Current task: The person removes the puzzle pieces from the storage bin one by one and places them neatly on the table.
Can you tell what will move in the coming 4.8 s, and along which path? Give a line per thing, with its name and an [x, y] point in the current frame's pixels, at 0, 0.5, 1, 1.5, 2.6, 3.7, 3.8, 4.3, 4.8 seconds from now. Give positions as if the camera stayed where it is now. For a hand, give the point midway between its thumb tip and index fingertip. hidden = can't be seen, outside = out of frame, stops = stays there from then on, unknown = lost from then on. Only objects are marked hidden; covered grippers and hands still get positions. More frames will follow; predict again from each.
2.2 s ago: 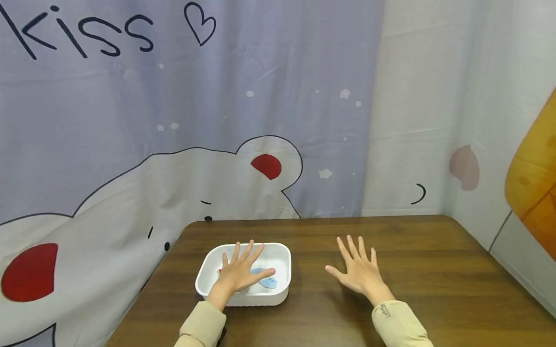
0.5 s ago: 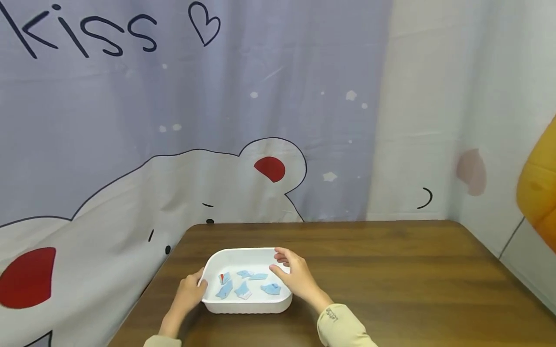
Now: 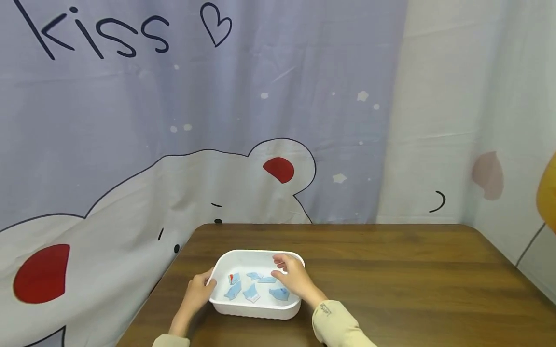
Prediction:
light blue puzzle piece with a pointed tip: [280, 294] [280, 294] [280, 294] [275, 295] [314, 261] [318, 298] stops
right hand: [270, 263] [268, 277] [273, 294] [275, 294] [309, 264] [311, 289] [309, 280] [267, 264] [250, 288]

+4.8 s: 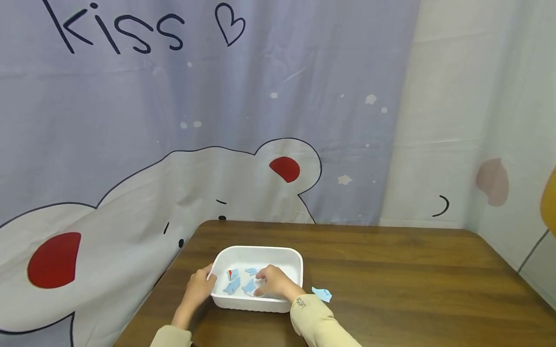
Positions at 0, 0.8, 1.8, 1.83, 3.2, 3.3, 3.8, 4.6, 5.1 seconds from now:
light blue puzzle piece with a white edge: [249, 288] [249, 288] [252, 291] [252, 291] [270, 263] [278, 259] [320, 270] [341, 291] [338, 294]
right hand: [254, 284] [248, 292] [250, 293] [250, 293] [267, 264] [275, 260] [316, 268] [336, 290] [334, 294]

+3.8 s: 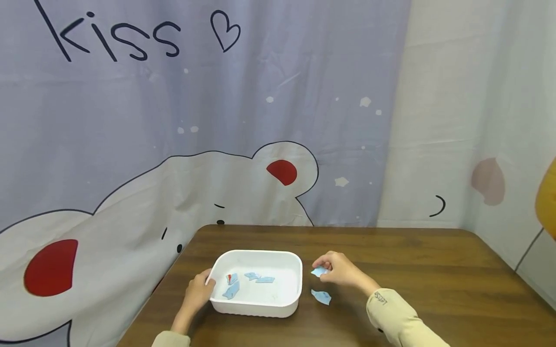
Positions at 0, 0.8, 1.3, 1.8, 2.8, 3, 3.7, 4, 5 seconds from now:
light blue puzzle piece with a white edge: [319, 272] [340, 292] stops
right hand: [314, 270] [335, 292] [333, 295] [315, 266] [243, 283] [236, 289] [232, 290] [232, 291] [234, 294]

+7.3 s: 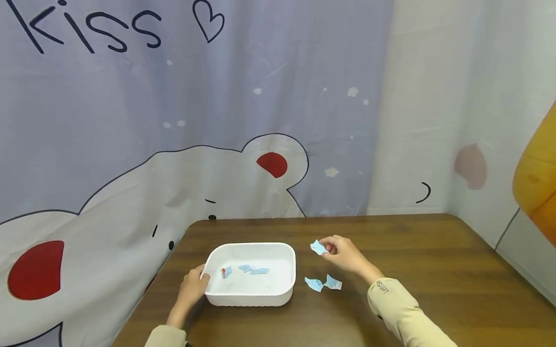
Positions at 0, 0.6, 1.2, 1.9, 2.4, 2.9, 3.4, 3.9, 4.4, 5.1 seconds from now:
large jagged light blue puzzle piece: [319, 248] [348, 278] [349, 280] stops
right hand: [317, 249] [347, 278] [347, 279] [314, 250] [272, 250] [259, 259] [259, 266] [260, 270] [260, 271] [254, 271]

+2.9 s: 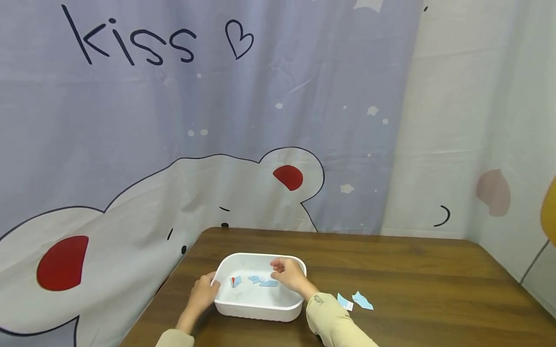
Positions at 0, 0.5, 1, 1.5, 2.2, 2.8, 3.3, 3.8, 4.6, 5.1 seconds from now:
long narrow light blue puzzle piece: [268, 283] [268, 283] [268, 283] [266, 283] [262, 282] [285, 258] [349, 274] [381, 300] [382, 306] [385, 308]
right hand: [269, 269] [268, 277] [269, 281] [269, 282] [264, 281] [287, 259] [349, 274] [381, 298] [379, 300] [346, 281]

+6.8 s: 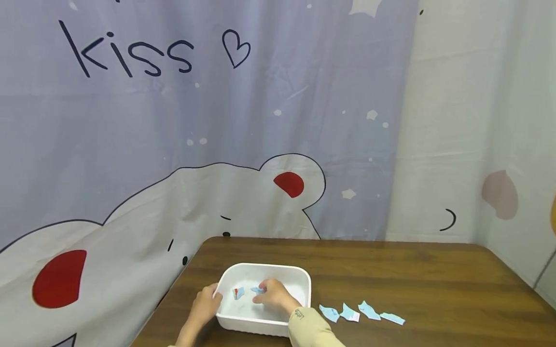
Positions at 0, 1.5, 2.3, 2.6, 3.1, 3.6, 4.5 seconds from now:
small light blue puzzle piece: [257, 290] [258, 298] [273, 284] [279, 279] [312, 280] [345, 285] [409, 311]
right hand: [255, 290] [257, 297] [271, 285] [278, 281] [308, 279] [341, 286] [402, 309]

